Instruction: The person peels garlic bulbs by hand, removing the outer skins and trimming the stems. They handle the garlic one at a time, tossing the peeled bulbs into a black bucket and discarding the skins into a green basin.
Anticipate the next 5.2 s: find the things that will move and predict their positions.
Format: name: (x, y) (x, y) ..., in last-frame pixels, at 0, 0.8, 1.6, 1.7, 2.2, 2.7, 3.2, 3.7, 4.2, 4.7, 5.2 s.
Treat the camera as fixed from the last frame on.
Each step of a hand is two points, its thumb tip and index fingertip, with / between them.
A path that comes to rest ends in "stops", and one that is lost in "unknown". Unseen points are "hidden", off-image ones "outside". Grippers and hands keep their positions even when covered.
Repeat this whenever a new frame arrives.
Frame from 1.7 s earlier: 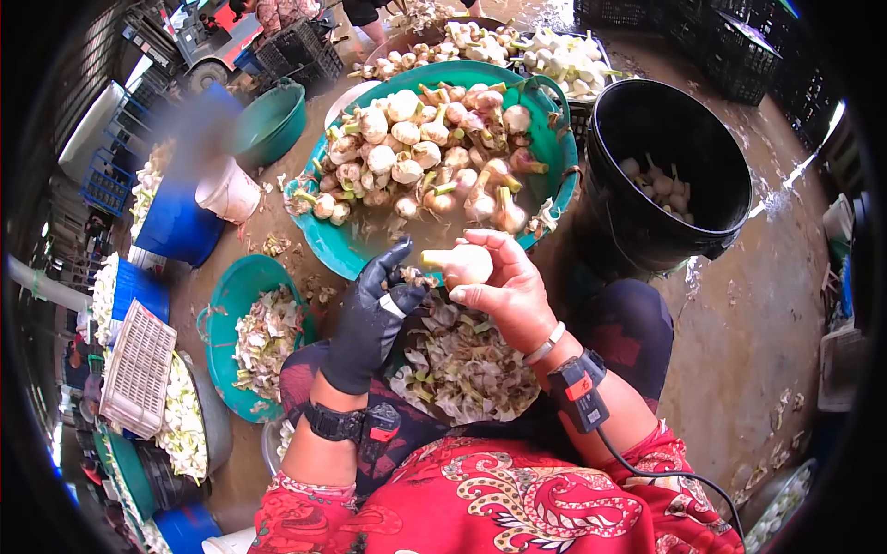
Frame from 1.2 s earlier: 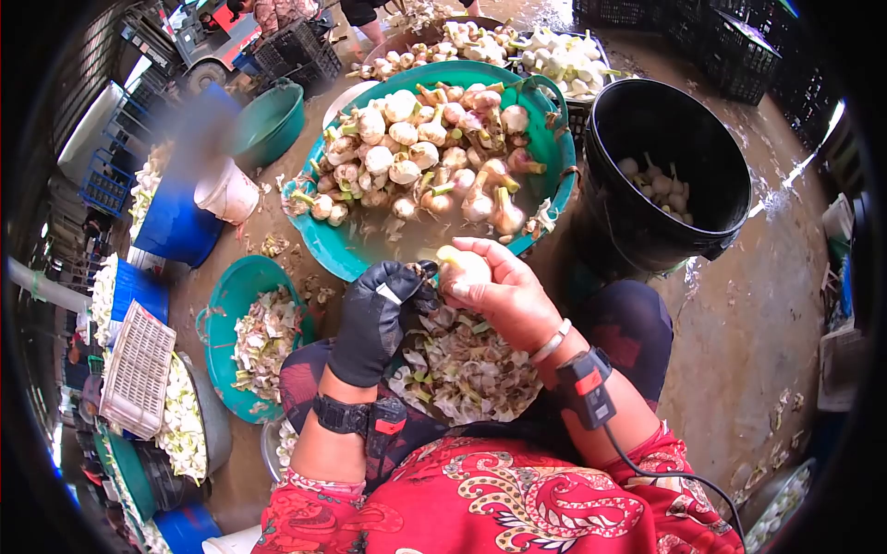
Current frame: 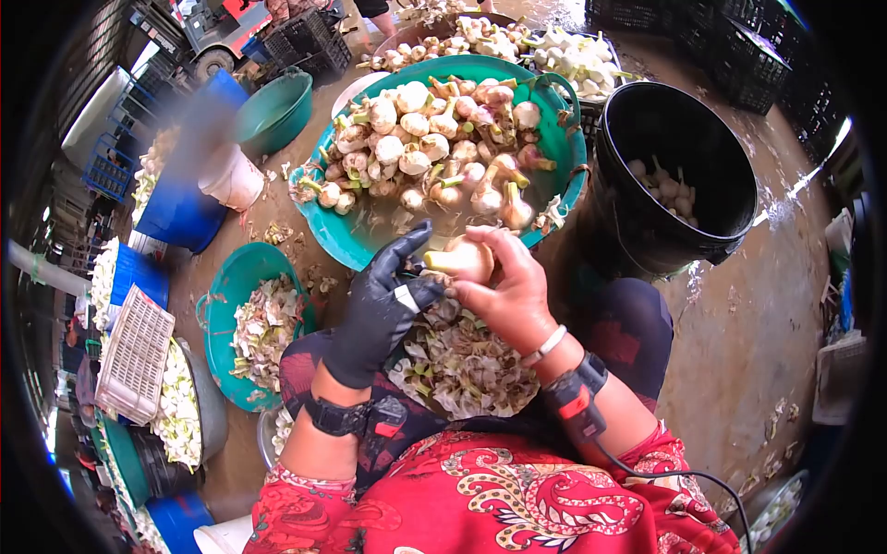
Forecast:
garlic bulb: (467, 260) (458, 269) (463, 260) (459, 264) (456, 286) (471, 259) (425, 288) (438, 270) (444, 281) (457, 287) (600, 119)
left hand: (432, 285)/(427, 247) (423, 282)/(428, 251) (411, 294)/(407, 260) (415, 292)/(413, 255) (409, 285)/(410, 277) (399, 324)/(404, 303) (412, 299)/(421, 261) (450, 323)/(411, 244) (456, 305)/(433, 246) (465, 315)/(449, 256) (538, 155)/(531, 120)
right hand: (451, 281)/(467, 230) (461, 290)/(457, 243) (474, 272)/(466, 228) (467, 278)/(460, 231) (473, 282)/(444, 275) (508, 245)/(462, 243) (464, 278)/(453, 275) (458, 285)/(459, 253) (480, 285)/(481, 282) (499, 284)/(500, 276) (503, 303)/(491, 290)

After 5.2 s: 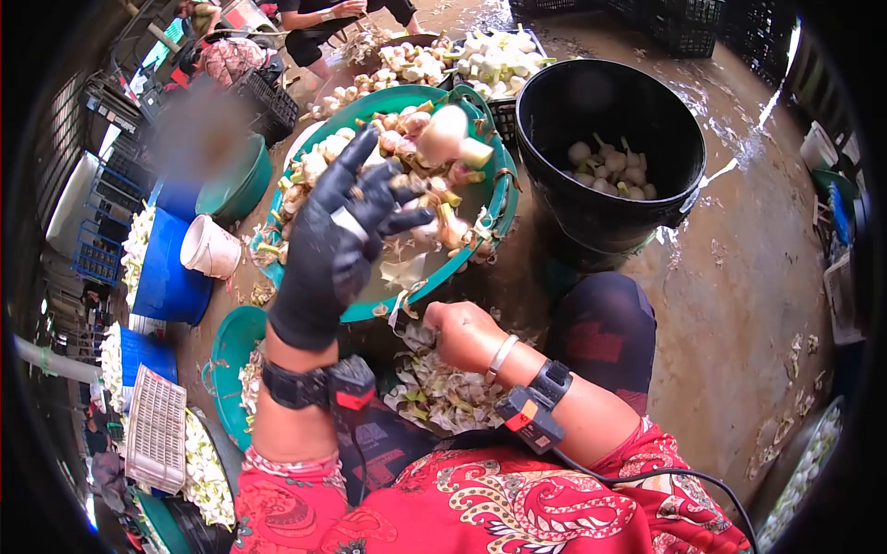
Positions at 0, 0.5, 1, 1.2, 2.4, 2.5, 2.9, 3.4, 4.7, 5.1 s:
garlic bulb: (455, 231) (455, 231) (455, 231) (455, 231) (443, 233) (436, 223) (414, 276) (373, 303) (365, 332) (371, 333)
left hand: (380, 198)/(386, 160) (431, 273)/(422, 235) (409, 321)/(392, 236) (417, 336)/(398, 264) (428, 234)/(429, 220) (418, 234)/(421, 217) (402, 303)/(391, 260) (381, 328)/(365, 277) (372, 353)/(365, 299) (364, 350)/(377, 300)
right hand: (440, 325)/(426, 315) (440, 263)/(434, 264) (415, 353)/(410, 327) (412, 351)/(412, 337) (470, 253)/(465, 229) (466, 250)/(469, 211) (418, 297)/(416, 243) (399, 303)/(396, 290) (401, 324)/(396, 317) (399, 331)/(393, 319)

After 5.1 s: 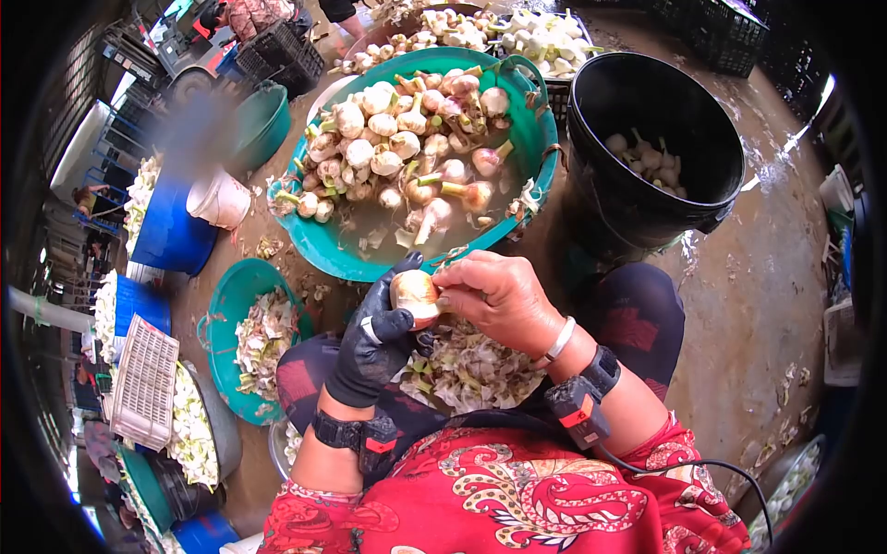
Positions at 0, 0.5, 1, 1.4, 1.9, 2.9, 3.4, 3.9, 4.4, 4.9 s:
garlic bulb: (414, 296) (414, 308) (420, 303) (424, 309) (437, 313) (610, 113) hidden hidden hidden hidden
garlic bulb: (475, 195) (475, 195) (475, 195) (475, 195) (475, 195) (475, 195) (463, 220) (453, 229) (432, 257) (430, 281)
left hand: (410, 315)/(419, 262) (430, 335)/(421, 276) (440, 333)/(420, 271) (441, 343)/(414, 263) (445, 352)/(439, 278) (485, 157)/(491, 134) (465, 241)/(459, 204) (456, 236)/(465, 214) (444, 285)/(425, 222) (445, 312)/(423, 252)
right hand: (447, 297)/(443, 283) (444, 294)/(449, 291) (452, 288)/(451, 285) (433, 297)/(444, 291) (466, 251)/(477, 263) (487, 289)/(480, 286) (498, 255)/(489, 251) (502, 232)/(496, 225) (458, 257)/(457, 248) (459, 269)/(464, 269)

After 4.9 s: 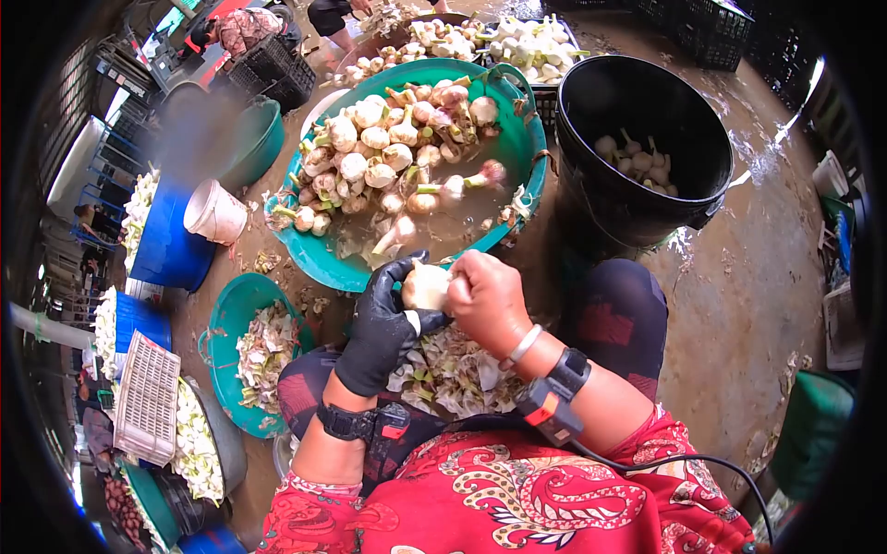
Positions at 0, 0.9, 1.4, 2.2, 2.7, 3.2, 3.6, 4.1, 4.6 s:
garlic bulb: (425, 288) (418, 307) (424, 311) (399, 288) (648, 142) hidden hidden hidden hidden
garlic bulb: (492, 173) (492, 173) (492, 173) (492, 173) (492, 173) (473, 189) (450, 208) (427, 268) (442, 277)
left hand: (441, 318)/(418, 260) (436, 334)/(411, 274) (443, 349)/(415, 266) (377, 287)/(381, 251) (489, 170)/(489, 141) (503, 209)/(508, 193) (444, 210)/(456, 177) (428, 285)/(421, 239) (453, 296)/(433, 244)
right hand: (453, 276)/(458, 276) (446, 307)/(451, 301) (448, 290)/(449, 298) (476, 248)/(462, 243) (488, 267)/(474, 263) (513, 223)/(499, 216) (491, 224)/(487, 207) (446, 267)/(442, 269) (475, 270)/(470, 272)

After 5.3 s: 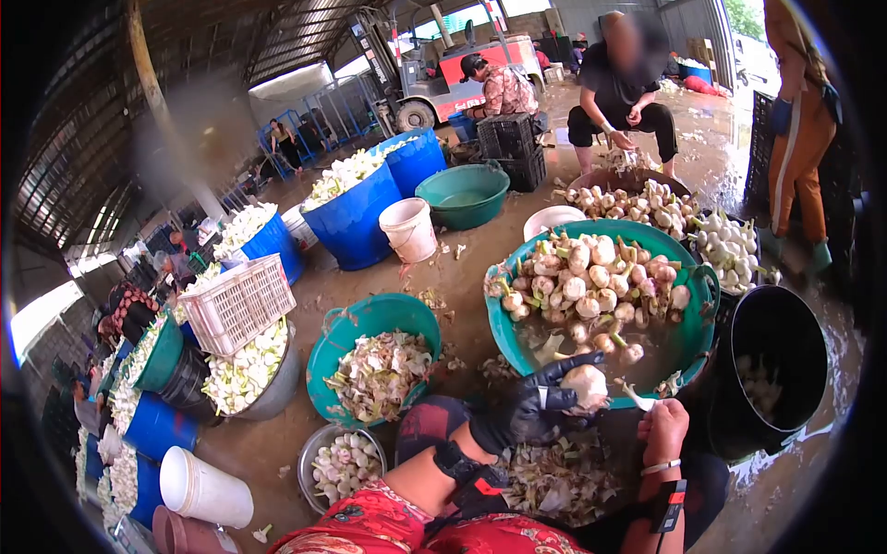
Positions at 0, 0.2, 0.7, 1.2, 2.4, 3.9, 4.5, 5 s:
garlic bulb: (583, 388) (588, 406) (594, 405) (597, 416) (605, 423) (605, 427) (592, 382) (758, 387)
left hand: (573, 396)/(598, 363) (578, 407)/(596, 378) (601, 428)/(608, 385) (603, 443)/(618, 399) (609, 453)/(618, 391) (606, 416)/(624, 405) (574, 371)/(581, 363) (603, 378)/(610, 353)
right hand: (646, 409)/(644, 412) (619, 421)/(624, 412) (613, 414)/(617, 406) (621, 414)/(622, 410) (630, 416)/(629, 412) (648, 407)/(646, 402) (702, 399)/(697, 384) (641, 426)/(636, 417)

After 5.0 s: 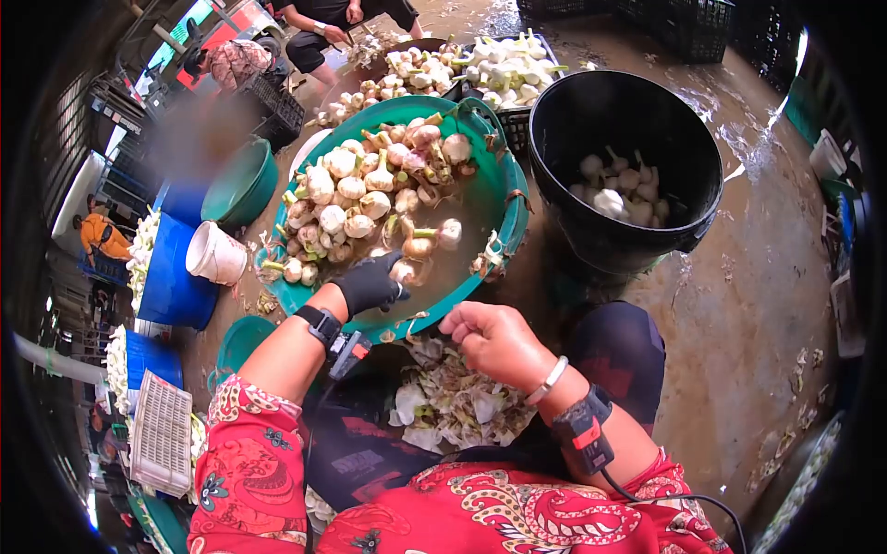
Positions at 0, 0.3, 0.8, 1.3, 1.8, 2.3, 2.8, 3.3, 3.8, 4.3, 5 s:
garlic bulb: (403, 271) (404, 278) (402, 328) (398, 351) (404, 370) (389, 379) (391, 378) (404, 370) (404, 380) (384, 371) (353, 336)
left hand: (407, 293)/(404, 259) (404, 302)/(408, 282) (409, 364)/(389, 303) (408, 380)/(389, 322) (407, 399)/(396, 342) (374, 402)/(377, 345) (391, 410)/(390, 342) (421, 400)/(397, 328) (423, 412)/(400, 337) (400, 411)/(374, 335) (326, 342)/(333, 308)
right hand: (462, 338)/(451, 331) (460, 312)/(451, 292) (421, 336)/(415, 311) (423, 350)/(424, 344) (437, 344)/(434, 350) (411, 381)/(403, 365) (415, 380)/(416, 373) (427, 362)/(423, 359) (425, 366)/(422, 364) (419, 362)/(403, 376) (433, 391)/(424, 386)

